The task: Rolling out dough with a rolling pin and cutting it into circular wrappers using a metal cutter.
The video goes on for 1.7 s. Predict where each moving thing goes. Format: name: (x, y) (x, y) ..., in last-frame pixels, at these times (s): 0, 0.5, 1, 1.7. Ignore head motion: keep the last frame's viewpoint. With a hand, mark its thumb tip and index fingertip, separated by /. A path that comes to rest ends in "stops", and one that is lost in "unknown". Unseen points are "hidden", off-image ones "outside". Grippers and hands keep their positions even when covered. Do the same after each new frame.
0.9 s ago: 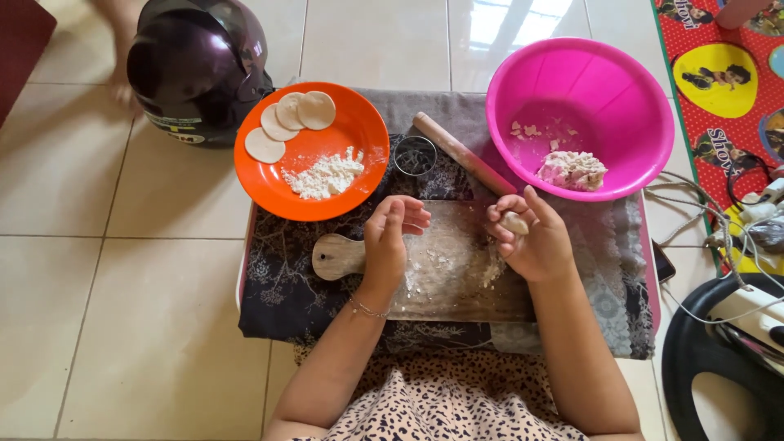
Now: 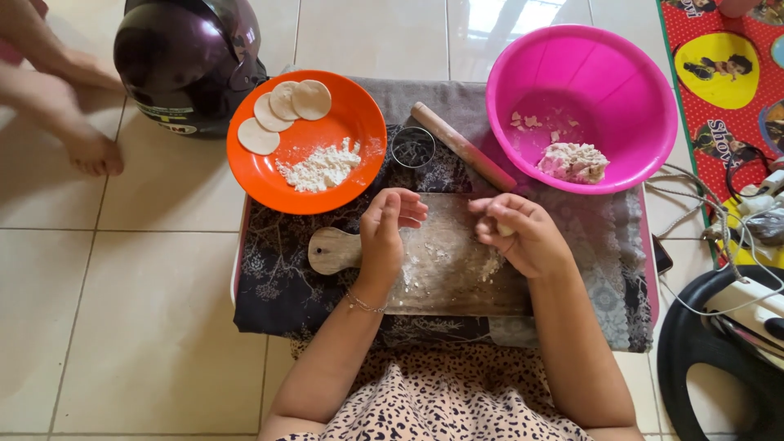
small dough ball: (505, 227) (513, 222) (522, 218) (502, 217)
left hand: (390, 192)/(416, 200) (372, 188)/(402, 195) stops
right hand: (498, 208)/(494, 210) (548, 179)/(539, 227) (551, 183)/(508, 201) (520, 200)/(494, 202)

